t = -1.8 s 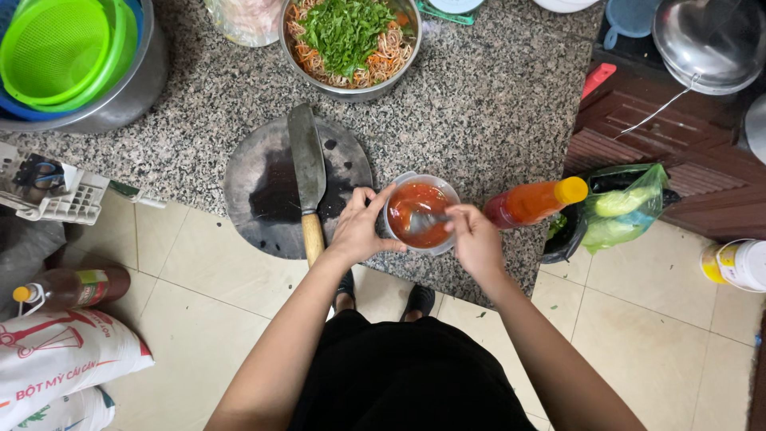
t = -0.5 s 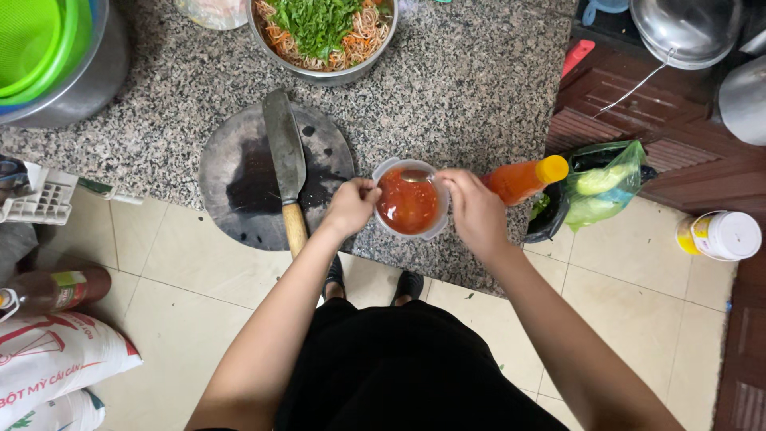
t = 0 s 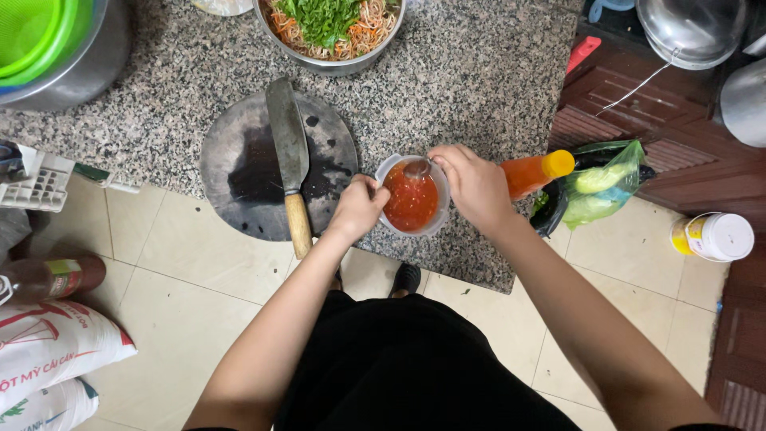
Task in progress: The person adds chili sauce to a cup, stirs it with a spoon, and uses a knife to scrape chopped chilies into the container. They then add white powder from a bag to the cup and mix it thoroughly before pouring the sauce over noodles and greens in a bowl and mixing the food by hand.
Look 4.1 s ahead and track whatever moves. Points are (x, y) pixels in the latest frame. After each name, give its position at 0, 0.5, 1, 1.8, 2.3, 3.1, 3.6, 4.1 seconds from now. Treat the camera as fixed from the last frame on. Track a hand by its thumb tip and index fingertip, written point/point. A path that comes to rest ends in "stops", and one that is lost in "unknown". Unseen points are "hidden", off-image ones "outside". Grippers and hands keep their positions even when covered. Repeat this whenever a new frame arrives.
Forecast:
clear plastic sauce cup: (412, 195) (410, 177) (412, 178) (406, 176) (406, 174) (411, 175) (407, 184) (407, 186)
metal spoon: (424, 165) (445, 176) (434, 172) (441, 181) (429, 149) (434, 171) (428, 195) (424, 180)
left hand: (383, 189)/(372, 186) (382, 183)/(372, 181) (379, 184)/(371, 181) (376, 185)/(367, 181) (372, 183)/(367, 181) (376, 189)/(368, 184) (378, 193)/(368, 189) (400, 233)/(370, 156)
right hand: (442, 158)/(434, 153) (466, 155)/(459, 161) (476, 161)/(463, 164) (468, 161)/(458, 166) (481, 154)/(466, 151) (472, 172)/(460, 169) (460, 185)/(448, 183) (454, 184)/(445, 181)

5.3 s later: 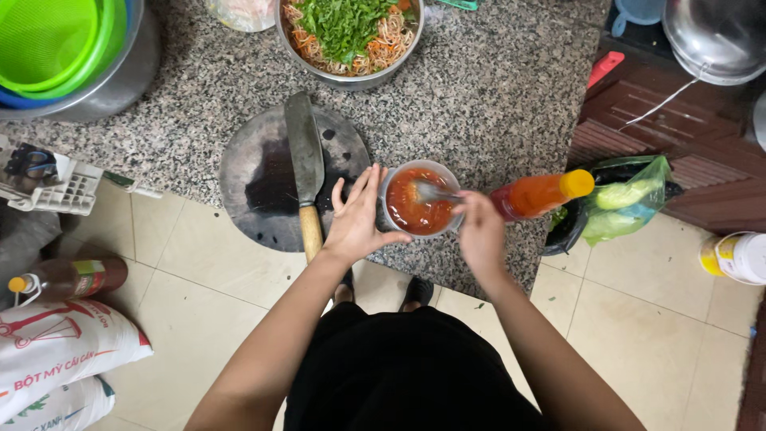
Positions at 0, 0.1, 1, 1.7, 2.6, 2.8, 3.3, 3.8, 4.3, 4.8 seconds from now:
clear plastic sauce cup: (421, 199) (421, 198) (416, 196) (414, 197) (409, 192) (412, 193) (409, 192) (406, 191) (407, 193) (409, 198)
metal spoon: (440, 194) (433, 210) (434, 206) (435, 176) (424, 179) (437, 176) (421, 208) (423, 175) (437, 208) (426, 199)
left hand: (406, 245)/(372, 165) (411, 243)/(372, 165) (409, 240)/(371, 164) (407, 242)/(369, 160) (407, 243)/(368, 166) (410, 243)/(368, 167) (411, 242)/(361, 171) (410, 243)/(357, 171) (411, 243)/(357, 173) (411, 248)/(361, 177)
right hand: (471, 200)/(459, 199) (467, 200)/(456, 200) (463, 193)/(453, 192) (447, 177)/(442, 175) (450, 185)/(443, 178) (451, 173)/(449, 173) (460, 205)/(448, 205) (456, 187)/(444, 179) (458, 191)/(451, 195) (465, 204)/(450, 201)

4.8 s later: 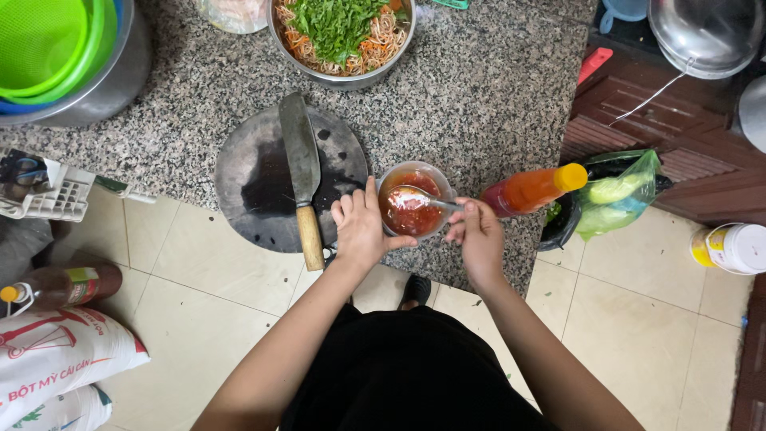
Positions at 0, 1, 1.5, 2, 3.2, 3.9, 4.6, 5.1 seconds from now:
clear plastic sauce cup: (415, 200) (410, 200) (412, 199) (420, 195) (417, 214) (465, 208) (477, 192) (477, 192)
metal spoon: (431, 201) (434, 199) (439, 186) (423, 185) (431, 198) (484, 190) stops
steel bowl of noodles: (341, 30) (341, 30) (341, 30) (341, 30) (341, 30) (341, 30) (341, 30) (356, 81)
left hand: (416, 249)/(367, 178) (413, 250)/(367, 175) (413, 250)/(366, 173) (417, 246)/(368, 173) (409, 254)/(377, 174) (369, 218)/(390, 189) (311, 194)/(333, 164) (322, 188)/(318, 160)
right hand: (470, 207)/(455, 204) (471, 202)/(456, 199) (453, 169)/(448, 171) (487, 226)/(516, 226) (446, 186)/(452, 176) (492, 237)/(492, 230) (409, 113)/(413, 124) (412, 171)/(419, 164)

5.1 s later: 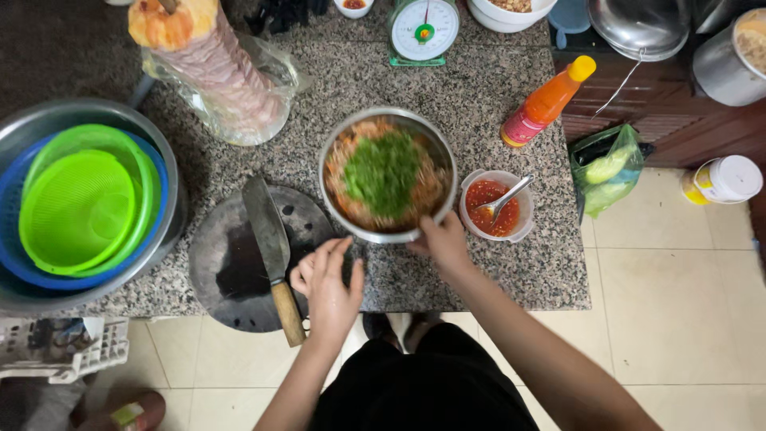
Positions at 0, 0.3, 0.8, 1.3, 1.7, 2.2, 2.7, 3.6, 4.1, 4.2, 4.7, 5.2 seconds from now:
clear plastic sauce cup: (496, 206) (496, 206) (496, 206) (496, 206) (496, 206) (496, 206) (496, 206) (483, 212) (436, 172) (425, 162) (398, 153) (398, 153)
steel bowl of noodles: (388, 175) (426, 235) (421, 251) (411, 261) (397, 262) (382, 267) (346, 268) (432, 219) (427, 237) (435, 236) (501, 222) (496, 232)
pile of chopped green herbs: (383, 172) (383, 172) (397, 239) (402, 258) (391, 245) (376, 258) (345, 249) (410, 214) (407, 238) (415, 238) (485, 221) (486, 231)
left hand: (362, 265)/(350, 241) (369, 264)/(358, 234) (353, 284)/(338, 237) (365, 287)/(350, 230) (358, 286)/(353, 233) (352, 292)/(346, 237) (318, 288)/(302, 245) (459, 180)/(457, 170) (409, 164)/(391, 159) (394, 159)/(378, 155) (380, 189)/(363, 172) (422, 245)/(416, 219)
right hand: (424, 217)/(423, 209) (456, 273)/(467, 260) (380, 277)/(358, 219) (408, 253)/(399, 216) (407, 276)/(407, 214) (409, 272)/(387, 215) (382, 277)/(373, 211) (422, 263)/(410, 219) (434, 266)/(409, 221) (448, 266)/(420, 219) (511, 253)/(498, 196) (502, 257)/(481, 191)

